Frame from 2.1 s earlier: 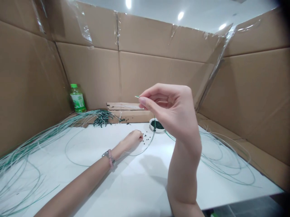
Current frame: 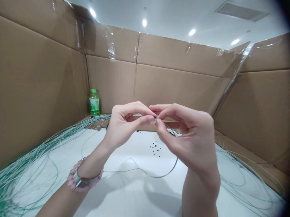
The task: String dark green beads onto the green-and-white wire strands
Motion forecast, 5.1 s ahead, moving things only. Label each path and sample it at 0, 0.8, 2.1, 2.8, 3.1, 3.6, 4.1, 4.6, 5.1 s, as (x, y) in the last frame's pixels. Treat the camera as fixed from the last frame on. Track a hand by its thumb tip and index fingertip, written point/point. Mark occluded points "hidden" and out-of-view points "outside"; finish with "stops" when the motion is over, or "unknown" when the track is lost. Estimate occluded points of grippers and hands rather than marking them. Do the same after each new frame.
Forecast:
green-and-white wire strand: (171, 171) (163, 174) (176, 158) (170, 164) (169, 165) (168, 164) (168, 165) (168, 170) (168, 167)
left hand: (155, 118)/(155, 119) (151, 114)/(151, 117) (157, 127)/(157, 130) (158, 112)/(159, 113) (159, 113)/(159, 115) (158, 115)/(157, 116) (158, 115)/(157, 115) (159, 115)/(156, 120) (159, 114)/(155, 122)
right hand: (157, 123)/(156, 126) (156, 121)/(159, 125) (172, 112)/(171, 118) (162, 119)/(161, 121) (162, 121)/(160, 123) (160, 119)/(159, 120) (161, 120)/(158, 123) (160, 125)/(158, 128) (164, 123)/(159, 125)

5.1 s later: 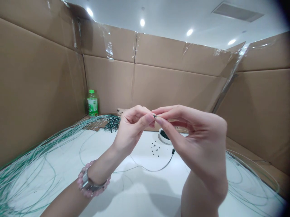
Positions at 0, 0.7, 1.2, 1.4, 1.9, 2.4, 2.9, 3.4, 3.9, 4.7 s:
green-and-white wire strand: (165, 167) (164, 165) (162, 162) (161, 165) (161, 178) (160, 182) (164, 174) (161, 170) (155, 160) (174, 164)
dark green bead: (155, 116) (154, 115) (154, 115) (153, 116) (155, 119) (157, 120) (155, 119) (154, 118) (163, 138) hidden
left hand: (156, 115)/(153, 122) (152, 110)/(151, 122) (152, 113)/(153, 119) (152, 113)/(154, 120) (152, 118)/(153, 122) (154, 119)/(155, 123) (156, 117)/(155, 121) (154, 116)/(156, 121) (150, 116)/(152, 120) (153, 152)/(154, 156)
right hand: (161, 123)/(156, 125) (160, 121)/(156, 123) (158, 122)/(156, 126) (158, 123)/(156, 127) (157, 127)/(156, 131) (161, 127)/(156, 132) (161, 122)/(158, 130) (157, 123)/(157, 121) (162, 141)/(160, 139) (168, 120)/(167, 126)

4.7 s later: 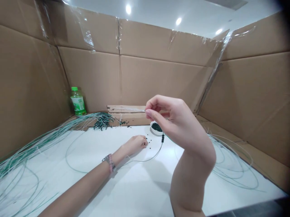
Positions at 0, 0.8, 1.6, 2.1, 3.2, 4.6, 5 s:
green-and-white wire strand: (155, 156) (140, 155) (135, 157) (134, 157) (134, 165) (143, 157) (148, 154)
dark green bead: hidden (123, 100) (126, 103) hidden (129, 107) hidden hidden
left hand: (144, 146)/(146, 148) (123, 98)/(126, 104) (125, 102)/(129, 106) (126, 105)/(126, 104) (129, 108)/(129, 107) (136, 112)/(137, 114) (143, 139)/(146, 141)
right hand: (150, 112)/(148, 119) (140, 105)/(137, 108) (131, 109)/(127, 107) (132, 108)/(127, 112) (137, 113)/(128, 116) (142, 114)/(139, 116) (147, 110)/(145, 113)

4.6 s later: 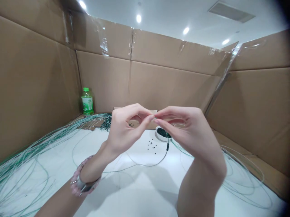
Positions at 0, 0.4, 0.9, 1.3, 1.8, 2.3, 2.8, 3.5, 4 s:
green-and-white wire strand: (159, 162) (165, 159) (168, 160) (162, 163) (159, 163) (159, 165) (159, 163) (158, 165) (157, 168)
dark green bead: hidden hidden hidden (144, 107) (148, 112) (149, 112) (150, 112) (151, 113) (151, 115)
left hand: (153, 117)/(153, 119) (149, 144)/(152, 145) (148, 146)/(148, 151) (144, 106)/(145, 107) (150, 110)/(150, 109) (151, 111)/(151, 111) (150, 114)/(149, 116) (150, 114)/(151, 113) (150, 115)/(153, 114)
right hand: (158, 120)/(155, 121) (163, 116)/(162, 119) (165, 116)/(165, 121) (158, 112)/(157, 116) (153, 118)/(150, 120) (154, 118)/(150, 121) (156, 120)/(152, 124) (155, 120)/(150, 121) (158, 121)/(152, 123)

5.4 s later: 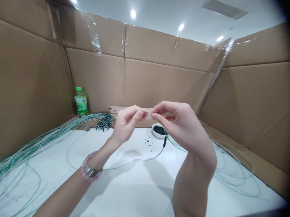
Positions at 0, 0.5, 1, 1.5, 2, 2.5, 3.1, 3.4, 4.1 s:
green-and-white wire strand: (156, 156) (163, 156) (159, 146) (143, 158) (141, 159) (146, 164) (144, 156) (138, 155) (137, 161)
dark green bead: hidden hidden hidden (133, 110) (136, 111) (141, 117) (135, 111) (132, 107) (135, 111)
right hand: (153, 115)/(151, 120) (159, 115)/(160, 122) (162, 106)/(158, 111) (141, 114)/(138, 117) (142, 116)/(138, 118) (147, 121)/(143, 126) (142, 115)/(141, 117) (137, 112)/(135, 113) (141, 119)/(137, 117)

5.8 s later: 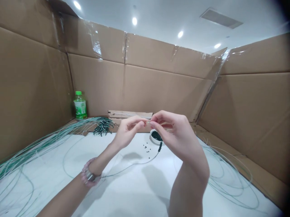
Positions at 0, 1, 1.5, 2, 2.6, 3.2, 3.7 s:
green-and-white wire strand: (151, 160) (153, 167) (136, 167) (136, 173) (141, 172) (134, 179) (140, 174)
dark green bead: hidden hidden (133, 118) (136, 123) (139, 131) (140, 130) hidden
left hand: (146, 127)/(149, 128) (152, 150)/(146, 156) (134, 116)/(134, 120) (135, 122)/(136, 125) (139, 135)/(142, 135) (140, 133)/(141, 132) (140, 132)/(142, 133)
right hand: (152, 124)/(150, 129) (152, 125)/(153, 131) (140, 123)/(139, 123) (139, 131)/(139, 132) (144, 138)/(139, 141) (143, 138)/(138, 139) (149, 133)/(143, 146)

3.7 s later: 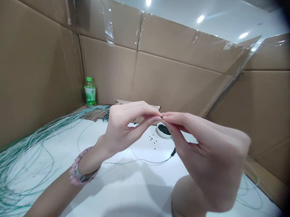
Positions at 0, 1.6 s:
green-and-white wire strand: (163, 162) (168, 158)
left hand: (161, 120)/(165, 121) (161, 112)/(161, 115)
right hand: (172, 122)/(167, 134) (167, 113)/(163, 117)

